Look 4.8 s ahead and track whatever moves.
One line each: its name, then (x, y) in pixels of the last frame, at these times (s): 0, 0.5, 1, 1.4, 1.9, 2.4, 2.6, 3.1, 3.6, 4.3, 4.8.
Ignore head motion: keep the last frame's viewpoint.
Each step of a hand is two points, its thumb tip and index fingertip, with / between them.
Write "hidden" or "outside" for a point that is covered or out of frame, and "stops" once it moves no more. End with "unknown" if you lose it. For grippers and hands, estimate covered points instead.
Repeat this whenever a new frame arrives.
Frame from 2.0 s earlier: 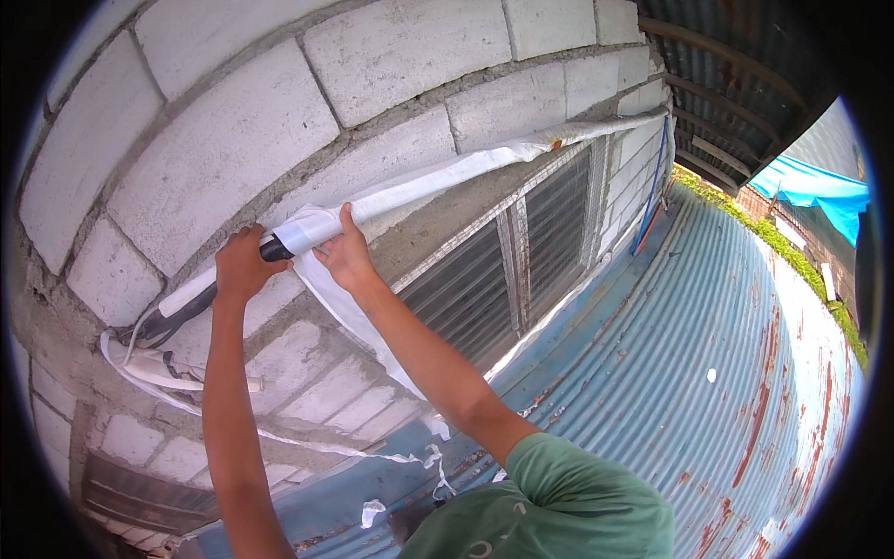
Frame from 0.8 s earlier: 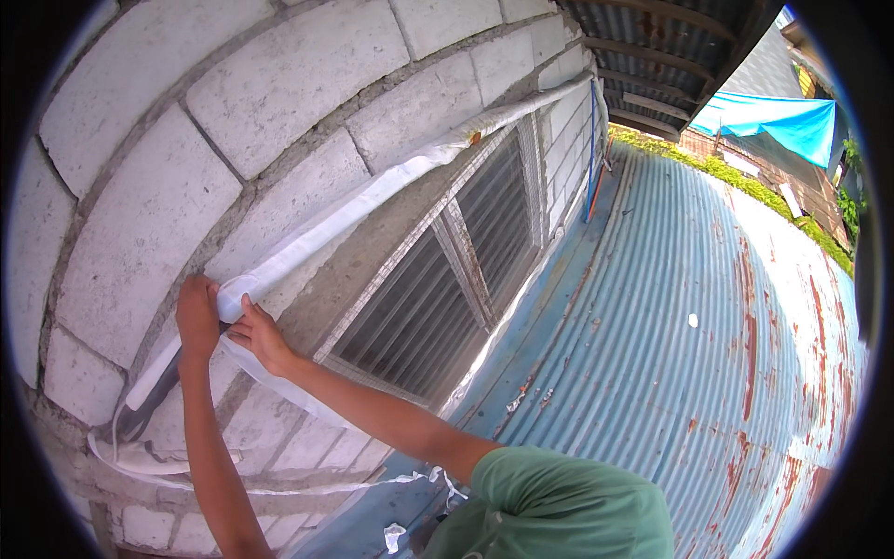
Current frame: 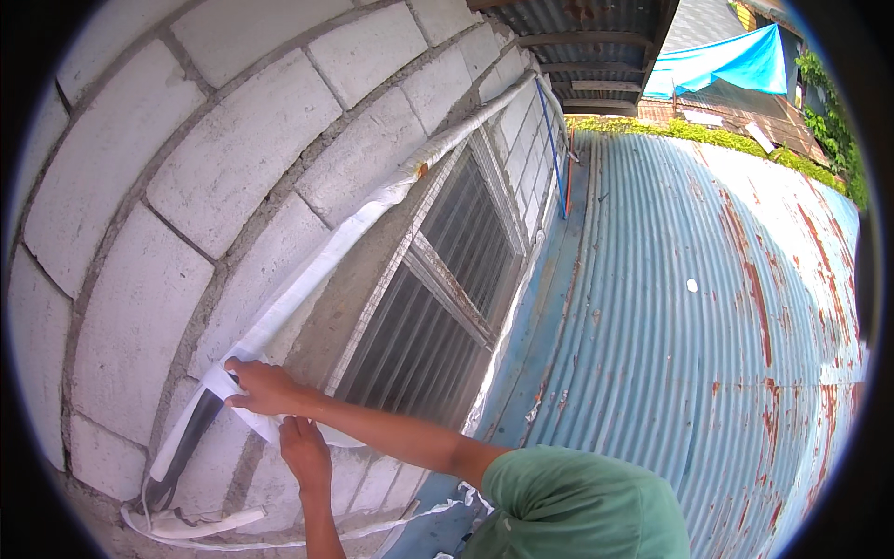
white pipe wrapping tape: (254, 416) (279, 435) (297, 416) (348, 417) (340, 430) (316, 415) (315, 421) (347, 437) (356, 432) (285, 416) (330, 414)
left hand: (312, 426)/(307, 416) (248, 452)/(245, 443) (388, 484)/(390, 477) (367, 439)/(366, 441) (376, 447)/(368, 440) (243, 347)/(232, 336) (242, 348)/(234, 340) (221, 343)/(221, 340) (235, 364)/(234, 365) (265, 439)/(261, 427) (389, 486)/(388, 458)
right hand: (233, 395)/(231, 366) (365, 499)/(363, 499) (376, 466)/(375, 463) (472, 486)/(468, 482) (451, 471)/(463, 468) (438, 477)/(447, 466) (370, 458)/(368, 443) (228, 389)/(224, 372) (267, 373)/(264, 361) (353, 465)/(337, 466) (381, 461)/(380, 459)

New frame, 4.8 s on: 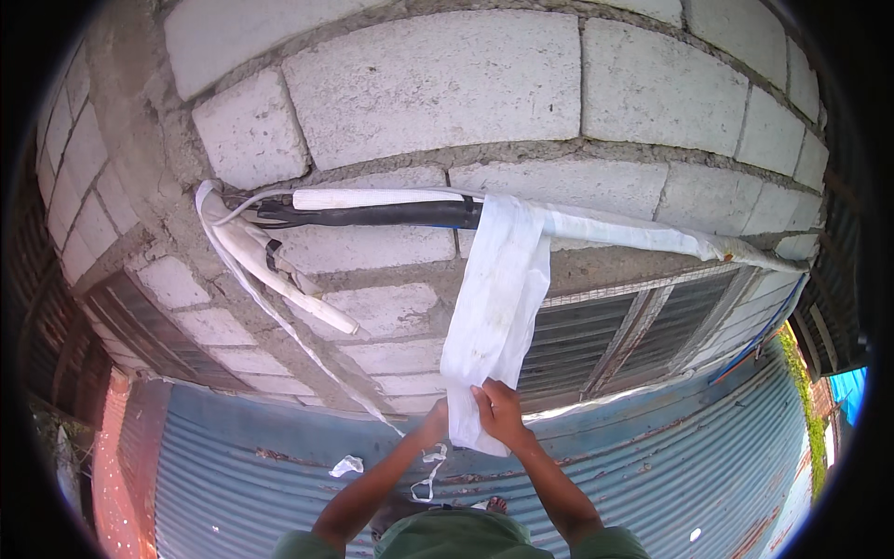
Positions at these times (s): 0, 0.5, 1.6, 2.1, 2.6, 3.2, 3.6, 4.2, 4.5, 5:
white pipe wrapping tape: (489, 321) (491, 366) (484, 351) (513, 329) (521, 324) (507, 313) (462, 329) (531, 318) (525, 297) (511, 325)
left hand: (458, 417)/(477, 397) (413, 474)/(402, 467) (489, 275)/(487, 239) (481, 231)/(479, 189) (502, 255)/(486, 214) (473, 421)/(495, 383) (409, 397)/(414, 396) (389, 439)/(374, 427) (438, 364)/(427, 342) (520, 223)/(519, 190)
right hand: (475, 394)/(477, 392) (518, 362)/(525, 346) (550, 224)/(559, 207) (551, 203)/(555, 204) (521, 293)/(533, 283) (481, 390)/(479, 383) (452, 452)/(450, 415) (467, 392)/(481, 373) (534, 302)/(559, 283) (523, 318)/(531, 311)

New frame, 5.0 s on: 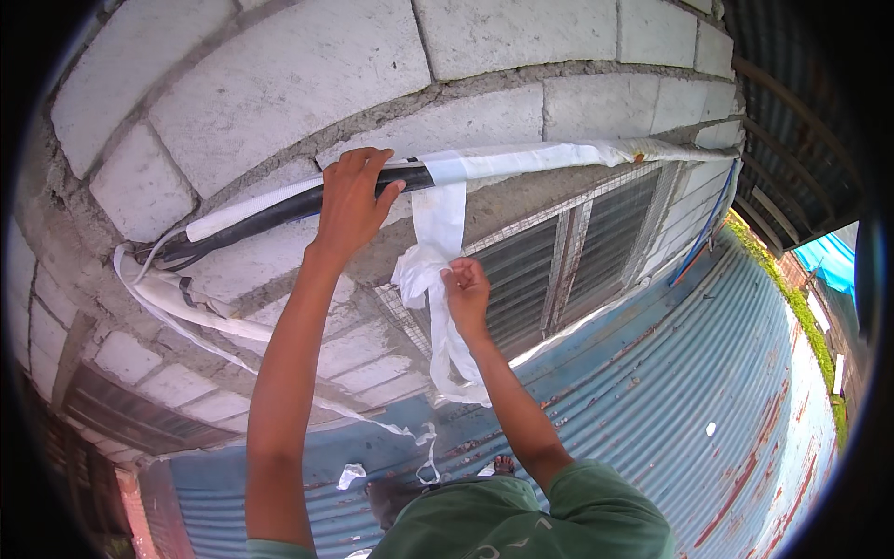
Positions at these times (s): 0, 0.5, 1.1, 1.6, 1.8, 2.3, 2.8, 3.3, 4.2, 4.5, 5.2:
white pipe wrapping tape: (433, 286) (434, 280) (452, 267) (452, 260) (464, 245) (452, 297) (465, 307) (494, 343) (470, 301) (464, 262) (475, 314)
left hand: (398, 185)/(389, 153) (444, 171)/(432, 152) (436, 162)/(433, 152) (444, 207)/(417, 186) (467, 265)/(444, 240) (438, 332)/(439, 323) (426, 417)/(423, 392) (422, 386)/(417, 367) (480, 190)/(469, 146) (475, 188)/(464, 153) (483, 185)/(476, 162)
right hand: (443, 276)/(448, 266) (437, 219)/(436, 209) (476, 181)/(486, 172) (446, 258)/(452, 255) (485, 250)/(478, 248) (455, 423)/(445, 397) (490, 426)/(487, 421) (549, 481)/(549, 479) (450, 188)/(460, 183) (461, 188)/(471, 185) (461, 198)/(474, 197)

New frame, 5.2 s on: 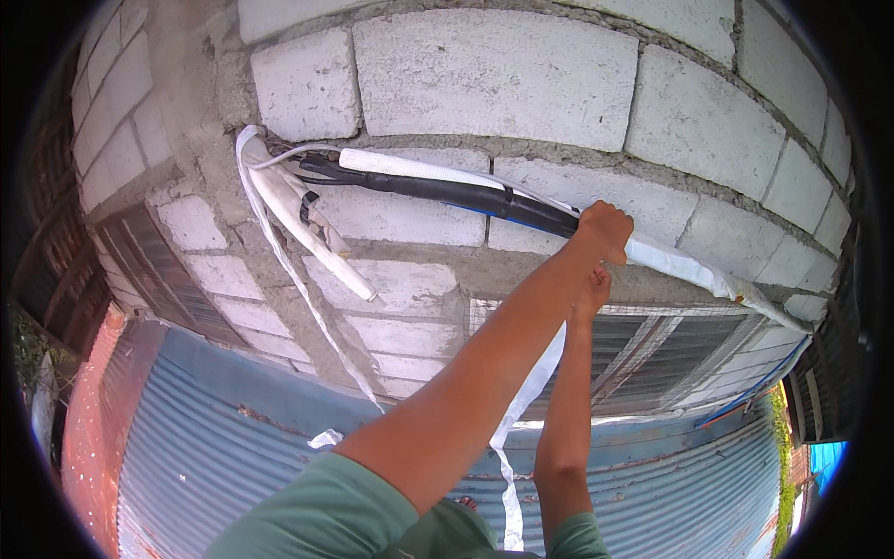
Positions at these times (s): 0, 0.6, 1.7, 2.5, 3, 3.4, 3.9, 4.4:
white pipe wrapping tape: (542, 366) (614, 271) (616, 273) (596, 280) (592, 283) (584, 281) (650, 260) (616, 302)
strip of white wrapping tape: hidden hidden (505, 428) (522, 476) stops
left hand: (611, 260)/(613, 235) (627, 274)/(616, 239) (634, 276)/(617, 243) (550, 343)/(562, 329) (619, 233)/(618, 213) (632, 230)/(611, 227) (655, 297)/(660, 281) (657, 236)/(626, 234)
right hand: (581, 259)/(591, 264) (589, 271)/(582, 263) (524, 401)/(523, 407) (642, 262)/(661, 243) (638, 250)/(644, 248) (641, 244)/(645, 235) (656, 294)/(656, 275) (619, 307)/(632, 298)

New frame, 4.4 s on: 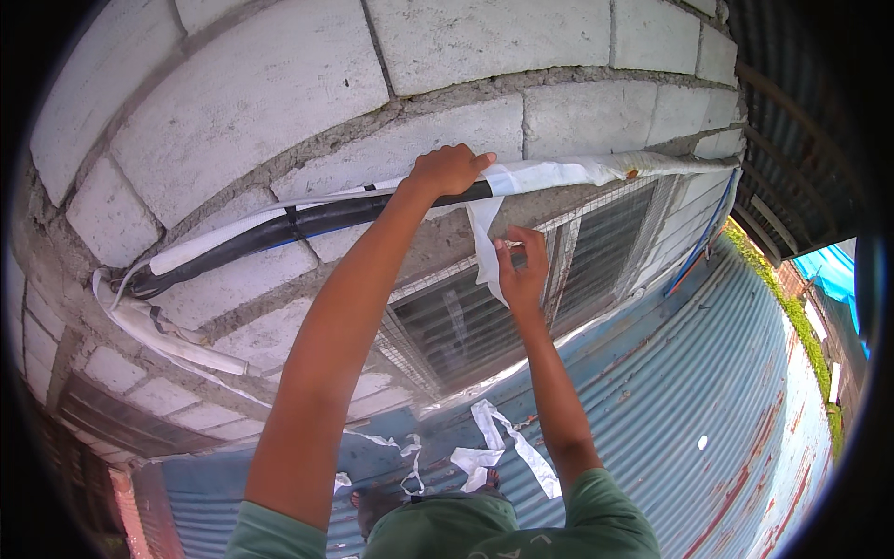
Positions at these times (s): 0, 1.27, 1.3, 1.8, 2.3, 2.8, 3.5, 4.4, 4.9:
white pipe wrapping tape: (486, 245) (458, 269) (456, 266) (448, 280) (490, 232) (489, 278) (450, 265) (475, 244) (496, 287)
left hand: (496, 158)/(466, 170) (509, 162)/(482, 162) (510, 162)/(482, 162) (527, 206)/(526, 200) (481, 228)/(467, 213) (463, 345)/(462, 327) (509, 158)/(507, 151) (431, 320)/(455, 317) (376, 365)/(399, 361)
right hand: (492, 249)/(501, 233) (421, 366)/(415, 360) (416, 359)/(411, 352) (524, 261)/(528, 247) (484, 314)/(477, 303) (505, 242)/(526, 223) (453, 238)/(452, 216) (529, 238)/(547, 221) (418, 337)/(413, 324)

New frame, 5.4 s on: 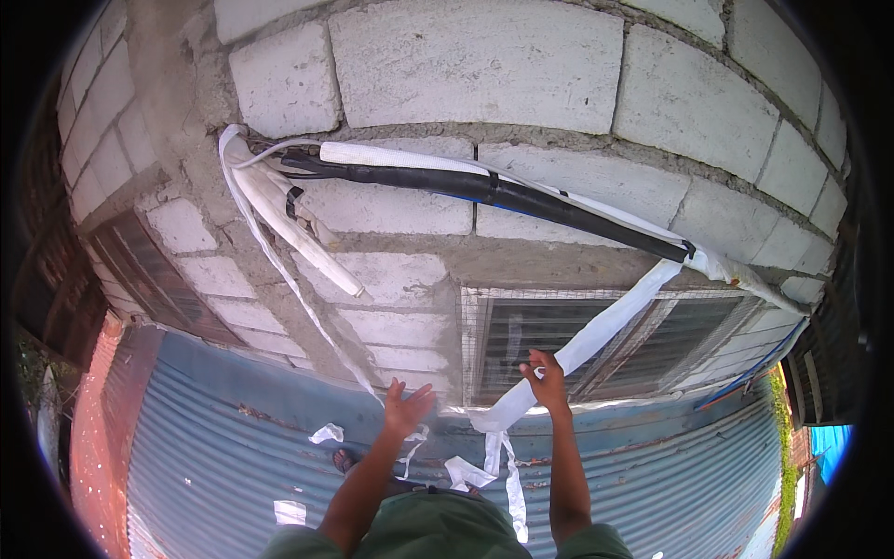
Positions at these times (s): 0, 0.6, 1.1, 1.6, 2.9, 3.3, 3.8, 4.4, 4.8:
white pipe wrapping tape: (587, 340) (623, 347) stops
left hand: (392, 378)/(406, 382) (379, 419)/(391, 421) (372, 422)/(390, 426) (375, 422)/(390, 426) (378, 422)/(393, 423) (379, 422)/(391, 423) (381, 419)/(394, 420) (394, 404)/(399, 403) outside
right hand: (520, 369)/(530, 352) (491, 405)/(493, 398) (477, 412)/(478, 405) (475, 414)/(476, 408) (478, 421)/(479, 415) stops

